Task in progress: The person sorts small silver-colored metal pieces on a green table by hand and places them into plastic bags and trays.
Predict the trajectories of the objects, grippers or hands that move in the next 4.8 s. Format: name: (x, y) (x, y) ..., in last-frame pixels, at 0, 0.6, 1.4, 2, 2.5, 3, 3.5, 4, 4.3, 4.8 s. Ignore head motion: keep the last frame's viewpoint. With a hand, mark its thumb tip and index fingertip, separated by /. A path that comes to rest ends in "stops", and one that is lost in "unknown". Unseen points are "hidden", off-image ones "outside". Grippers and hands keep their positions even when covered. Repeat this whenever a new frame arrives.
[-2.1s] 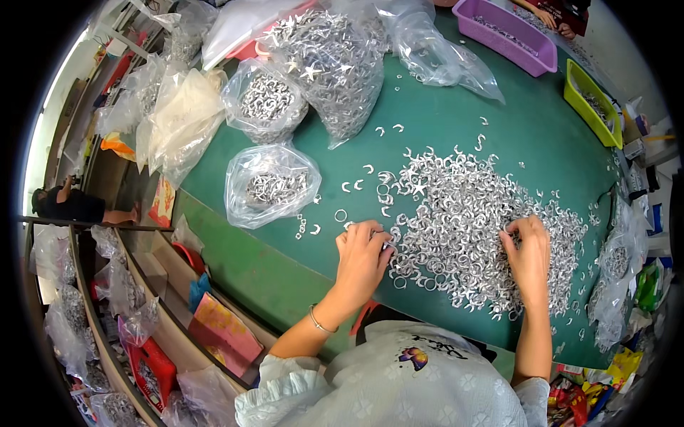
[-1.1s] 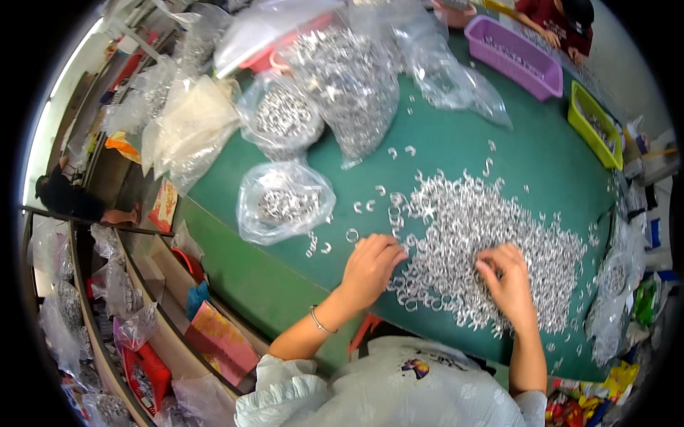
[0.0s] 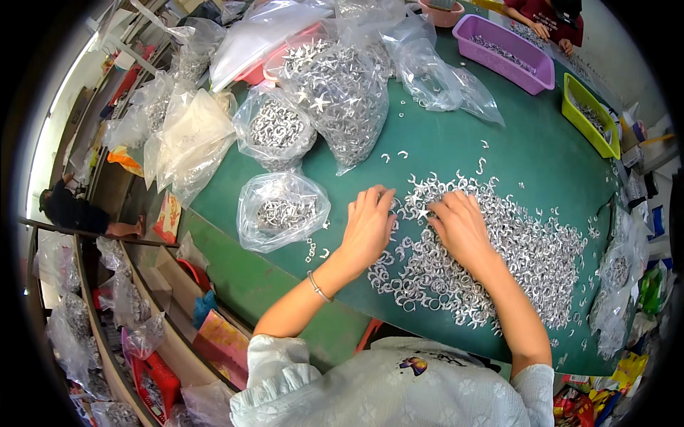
left hand: (395, 220)/(396, 196) (390, 221)/(398, 209) (389, 234)/(393, 223) (382, 237)/(383, 223) (372, 242)/(376, 227) (395, 268)/(398, 251) (403, 267)/(401, 261) (324, 246)/(324, 238) (349, 254)/(355, 241) (347, 274)/(355, 263)
right hand: (434, 223)/(436, 212) (430, 221)/(431, 212) (342, 29)/(344, 29) (401, 239)/(399, 226) (432, 237)/(420, 247) (423, 259)/(412, 261) (419, 269)/(411, 265) (411, 236)/(409, 220) (402, 230)/(404, 219) (447, 239)/(434, 248)

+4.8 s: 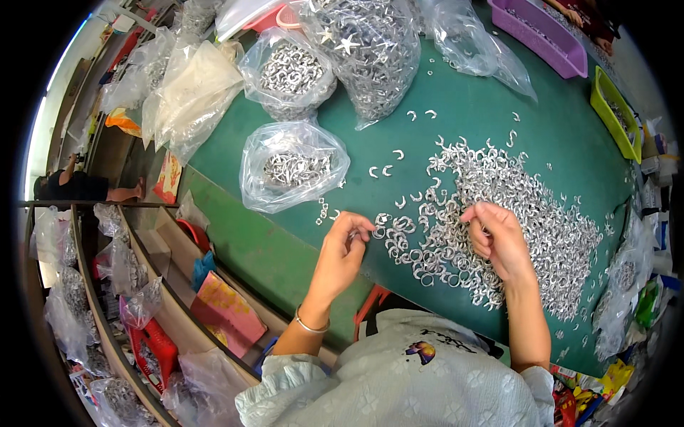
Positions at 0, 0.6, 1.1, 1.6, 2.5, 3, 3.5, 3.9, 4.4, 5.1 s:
handful of silver rings: hidden hidden (485, 257) (492, 261) (500, 262) (479, 259) (458, 257) (457, 259) (459, 266) (463, 263)
left hand: (361, 241)/(371, 229) (380, 243)/(377, 232) (375, 238)/(377, 228) (376, 239)/(379, 233) (385, 234)/(392, 217) (403, 244)/(413, 225) (422, 251)/(430, 237) (425, 260)/(432, 258) (425, 257)/(429, 243) (430, 263)/(431, 252)
right hand: (475, 213)/(460, 220) (437, 269)/(438, 257) (467, 254)/(468, 250) (473, 248)/(475, 253) (479, 251)/(485, 260) (470, 255)/(463, 247) (435, 251)/(434, 248) (441, 263)/(439, 264) (435, 259)/(441, 255) (441, 256)/(441, 250)

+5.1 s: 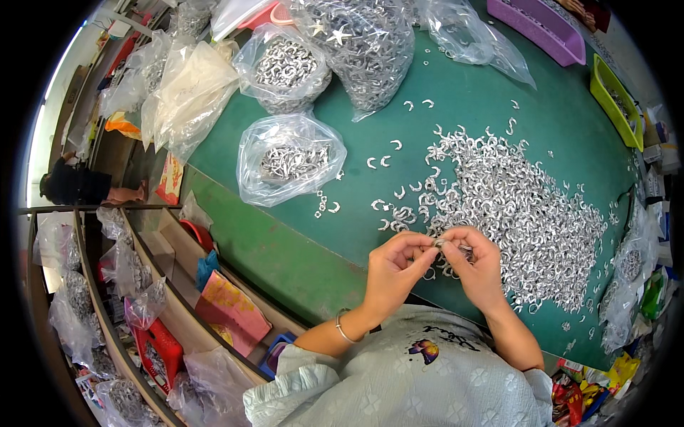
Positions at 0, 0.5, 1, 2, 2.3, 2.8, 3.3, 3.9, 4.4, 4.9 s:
handful of silver rings: (465, 252) (464, 249) (454, 260) hidden hidden (503, 301) (505, 300) (501, 306) (503, 302) (494, 314)
left hand: (431, 253)/(433, 242) (429, 245)/(432, 233) (427, 247)/(428, 234) (458, 275)/(467, 267) (478, 281)/(480, 274) (478, 283)/(484, 268) (477, 292)/(487, 272) (477, 304)/(485, 285) (479, 306)/(486, 289) (476, 307)/(482, 296)
right hand: (442, 246)/(443, 239) (442, 240)/(437, 235) (437, 251)/(441, 246) (466, 278)/(469, 266) (480, 279)/(485, 271) (485, 281)/(491, 280) (483, 287)/(484, 286) (481, 295)/(484, 298) (483, 293)/(486, 290) (478, 304)/(478, 295)

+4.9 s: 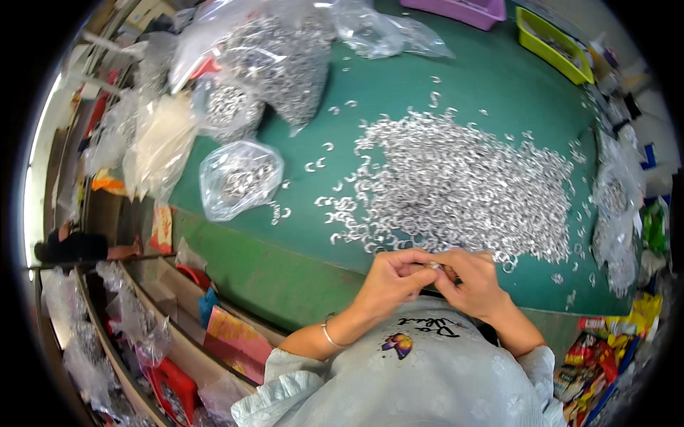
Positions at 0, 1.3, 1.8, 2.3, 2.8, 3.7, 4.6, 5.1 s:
handful of silver rings: (452, 274) hidden hidden (558, 255) (558, 249) hidden (573, 261) (574, 255)
left hand: (432, 272)/(438, 261) (449, 250)/(456, 237) (471, 242)/(481, 223) (481, 205)/(484, 197) (495, 234)/(502, 219) (499, 171)/(497, 185) (508, 185)/(515, 184) (503, 197)/(509, 200)
right hand: (434, 268)/(427, 258) (585, 274)/(592, 274) (542, 246)/(535, 249) (569, 230)/(562, 246) (561, 222)/(559, 238) (579, 234)/(571, 234) (579, 241)/(573, 244) (556, 243)/(561, 244)

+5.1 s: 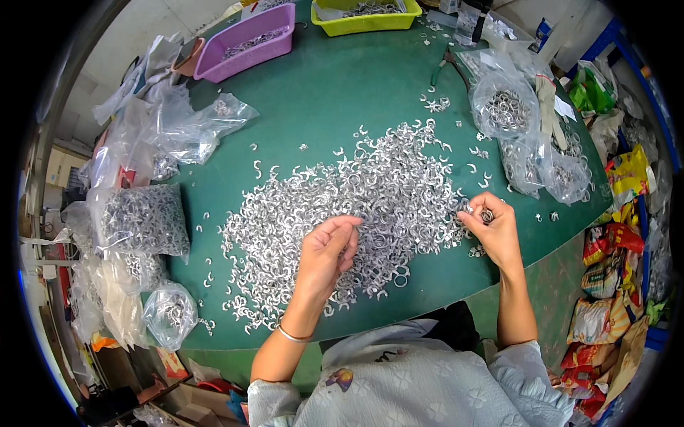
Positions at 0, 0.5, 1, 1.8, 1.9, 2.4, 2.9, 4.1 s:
silver metal ring: (468, 207) (468, 207) (468, 207) (486, 203) (491, 201) (590, 193) (588, 188) hidden
handful of silver rings: (486, 216) (517, 215) (512, 235) (504, 216) (503, 213) hidden hidden (485, 204)
left hand: (349, 225)/(360, 222) (357, 224)/(367, 219) (340, 180)/(340, 175) (342, 161)/(350, 154) (338, 163)/(346, 155) (318, 172)/(322, 163) (311, 179)/(315, 168) (350, 158)/(344, 154)
right hand: (457, 217)/(463, 215) (519, 192)/(517, 205) (511, 193)/(497, 206) (483, 215)/(490, 196) (486, 211)/(492, 197) (597, 203)/(589, 203) (587, 187)/(585, 190) (474, 168)/(465, 172)

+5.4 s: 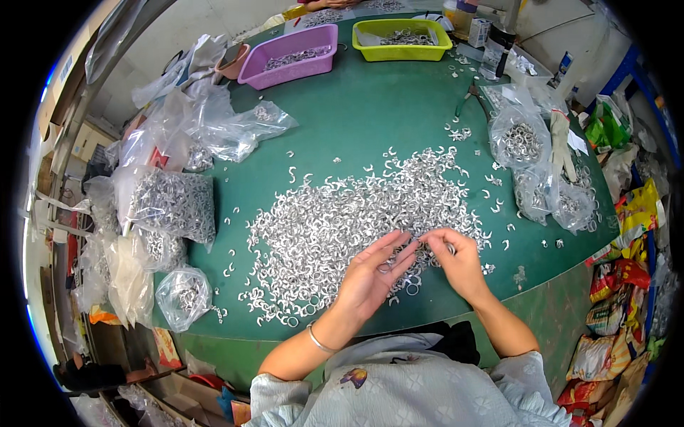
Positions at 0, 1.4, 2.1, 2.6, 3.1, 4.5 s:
left hand: (391, 248)/(401, 233) (500, 141)/(498, 152) (476, 120)/(483, 127) (465, 137)/(472, 130) (500, 140)/(496, 134) (438, 163)/(438, 166)
right hand: (428, 242)/(424, 233) (538, 128)/(528, 122) (558, 144)/(555, 142) (501, 185)/(505, 170) (483, 178)/(490, 159) (465, 203)/(470, 196)

